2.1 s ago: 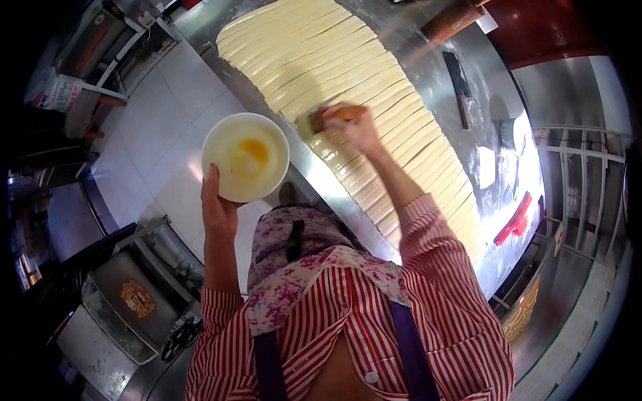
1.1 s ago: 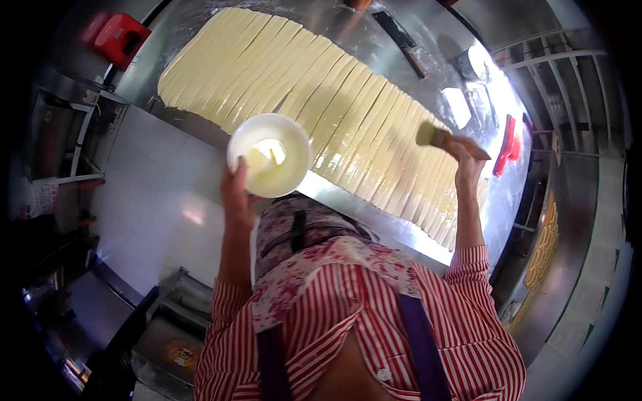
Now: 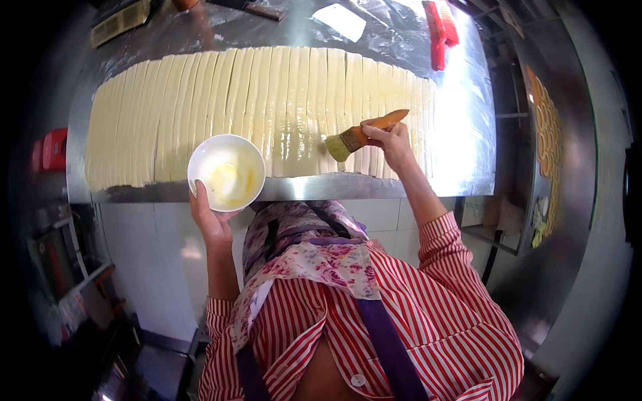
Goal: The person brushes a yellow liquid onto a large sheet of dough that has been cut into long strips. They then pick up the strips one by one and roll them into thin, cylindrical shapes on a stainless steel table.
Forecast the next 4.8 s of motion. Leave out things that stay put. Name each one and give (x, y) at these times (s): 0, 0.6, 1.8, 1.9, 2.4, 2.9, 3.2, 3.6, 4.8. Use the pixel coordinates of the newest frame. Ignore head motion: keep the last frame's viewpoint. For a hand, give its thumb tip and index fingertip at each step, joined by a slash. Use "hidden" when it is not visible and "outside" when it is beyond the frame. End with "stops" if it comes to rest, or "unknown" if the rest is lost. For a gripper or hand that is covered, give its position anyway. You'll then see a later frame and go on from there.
white bowl: (227, 172) (237, 207) (320, 254) (324, 254) (336, 252) (341, 253) (341, 252) (346, 249) (337, 250)
wooden-handled pastry brush: (365, 132) (357, 122) (401, 51) (402, 80) (389, 138) (410, 148) (412, 164) (419, 66) (359, 50)
left hand: (197, 183)/(201, 175) (211, 228)/(216, 213) (315, 285)/(305, 267) (320, 286)/(310, 268) (334, 284)/(322, 267) (341, 286)/(328, 268) (340, 282)/(327, 266) (346, 280)/(332, 264) (334, 282)/(323, 267)
right hand: (366, 126)/(362, 124) (360, 118)/(358, 116) (397, 50)/(396, 49) (398, 86)/(397, 85) (390, 141)/(388, 140) (411, 152)/(409, 151) (411, 165)/(407, 164) (416, 69)/(415, 70) (355, 49)/(353, 49)

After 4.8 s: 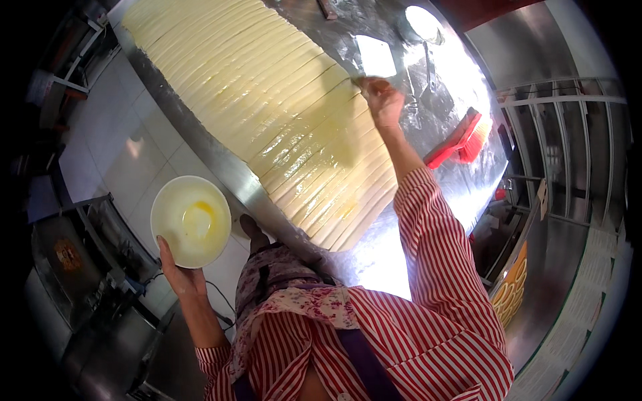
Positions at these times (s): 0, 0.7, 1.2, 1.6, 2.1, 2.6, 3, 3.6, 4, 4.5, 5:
white bowl: (191, 222) (178, 211) (183, 207) (201, 205) (202, 222) (207, 221) (199, 222) (192, 230) (200, 229) (199, 232) (196, 235)
wooden-handled pastry brush: (369, 85) (306, 68) (414, 172) (366, 200) (408, 173) (400, 181) (355, 236) (378, 208) (386, 204) (341, 208) (348, 202)
left hand: (159, 238)/(170, 223) (145, 224)/(158, 211) (152, 221)/(163, 207) (167, 217)/(178, 201) (171, 238)/(180, 221) (172, 236)/(182, 216) (164, 231)/(177, 212) (159, 244)/(170, 224) (167, 243)/(177, 222) (169, 245)/(177, 226) (165, 249)/(174, 230)
right hand: (366, 81)/(365, 81) (299, 62)/(299, 64) (418, 166)/(416, 168) (361, 209)/(366, 195) (406, 171)/(407, 171) (399, 179)/(401, 180) (353, 238)/(352, 235) (382, 205)/(381, 204) (387, 201)/(386, 201) (338, 210)/(338, 205) (345, 206)/(347, 202)

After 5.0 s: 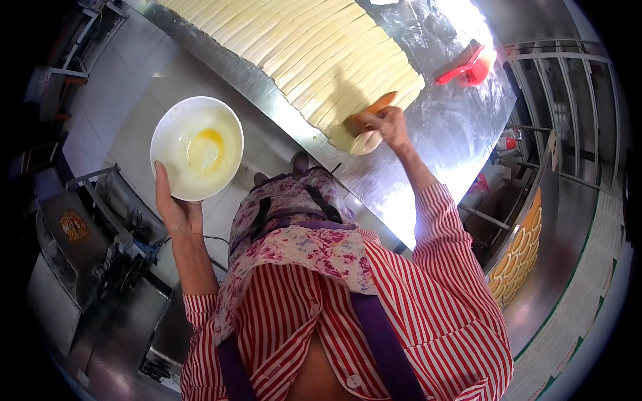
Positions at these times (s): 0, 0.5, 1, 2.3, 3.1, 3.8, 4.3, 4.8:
white bowl: (197, 148) (191, 157) (190, 167) (170, 198) (154, 199) (160, 133) (151, 137) (137, 149)
wooden-handled pastry brush: (365, 115) (383, 81) (349, 121) (313, 104) (361, 13) (356, 51) (355, 26) (340, 18)
left hand: (158, 163)/(171, 149) (150, 175)/(163, 158) (151, 188)/(163, 170) (136, 227)/(147, 205) (119, 227)/(132, 204) (119, 151)/(140, 136) (115, 159)/(133, 143) (96, 165)/(116, 154)
right hand: (363, 118)/(365, 117) (377, 77)/(379, 78) (344, 121)/(345, 119) (311, 105)/(311, 103) (350, 19)/(348, 17) (352, 52)/(352, 50) (347, 40)/(346, 36) (335, 23)/(331, 23)

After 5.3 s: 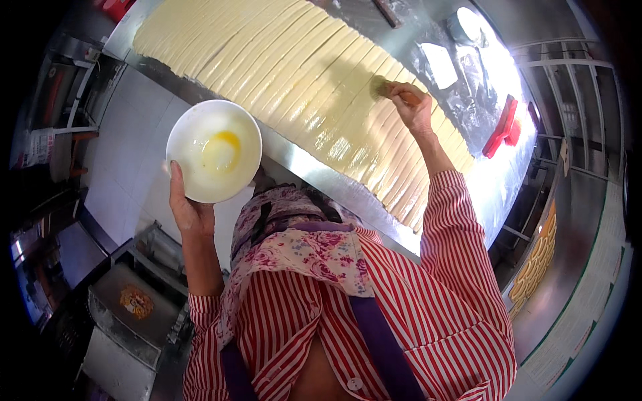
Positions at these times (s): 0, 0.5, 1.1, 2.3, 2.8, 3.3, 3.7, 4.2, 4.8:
white bowl: (214, 151) (201, 135) (177, 138) (143, 165) (135, 164) (138, 159) (120, 160) (108, 153) (95, 144)
wooden-handled pastry brush: (395, 91) (393, 91) (319, 100) (317, 38) (299, 38) (233, 83) (272, 7) outside (191, 47)
left hand: (170, 162)/(184, 145) (160, 145)/(177, 130) (138, 153)/(154, 136) (109, 188)/(121, 167) (102, 187)/(114, 167) (104, 181)/(117, 163) (90, 179)/(103, 164) (81, 170)/(95, 159) (70, 163)/(84, 152)
right hand: (387, 98)/(386, 94) (385, 96)/(385, 93) (322, 101)/(319, 98) (310, 48)/(307, 47) (292, 51)/(290, 49) (243, 80)/(240, 77) (265, 15)/(264, 13) (262, 10)/(261, 8) (197, 42)/(197, 39)

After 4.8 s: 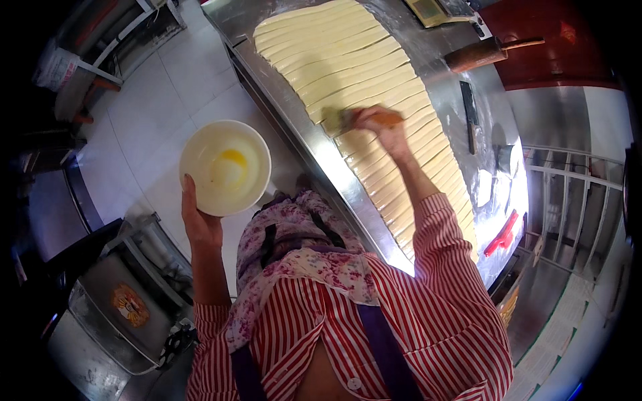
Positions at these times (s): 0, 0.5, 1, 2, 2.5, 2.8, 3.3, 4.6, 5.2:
white bowl: (226, 167) (204, 128) (191, 104) (199, 73) (207, 61) (203, 56) (202, 48) (205, 53) (249, 51)
wooden-handled pastry brush: (361, 118) (338, 109) (330, 92) (336, 78) (327, 66) (337, 50) (288, 78) (351, 138) (460, 214)
left hand: (184, 178)/(196, 164) (165, 136)/(178, 127) (151, 107)/(164, 104) (165, 66)/(178, 68) (175, 53)/(186, 59) (172, 47)/(183, 52) (170, 43)/(181, 46) (175, 45)/(191, 49) (218, 29)/(225, 41)
right hand: (369, 118)/(369, 115) (350, 111)/(348, 111) (332, 96)/(333, 92) (342, 82)/(340, 78) (337, 72)/(335, 65) (345, 55)/(339, 50) (296, 87)/(289, 80) (350, 141)/(352, 141) (464, 213)/(465, 213)

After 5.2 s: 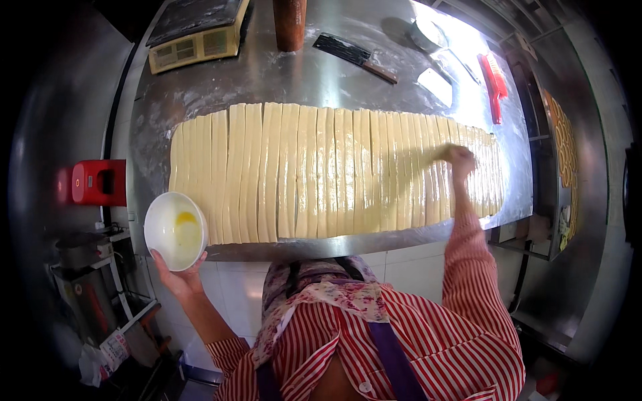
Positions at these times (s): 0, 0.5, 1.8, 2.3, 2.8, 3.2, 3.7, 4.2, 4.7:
white bowl: (177, 232) (177, 198) (192, 187) (281, 206) (290, 218) (296, 211) (323, 187) (370, 168) (355, 179)
wooden-handled pastry brush: (447, 153) (285, 103) (342, 106) (479, 146) (416, 171) (432, 164) (443, 172) (496, 142) (493, 202)
left hand: (149, 250)/(161, 236) (148, 214)/(161, 202) (162, 199)/(171, 190) (256, 223)/(254, 208) (265, 241)/(263, 222) (273, 232)/(269, 217) (299, 200)/(297, 187) (363, 172)/(346, 162) (341, 188)/(328, 175)
right hand: (449, 150)/(451, 148) (284, 104)/(285, 103) (342, 106)/(342, 106) (480, 144)/(479, 143) (423, 167)/(419, 167) (439, 171)/(433, 166) (445, 174)/(442, 172) (495, 141)/(494, 141) (490, 205)/(488, 204)

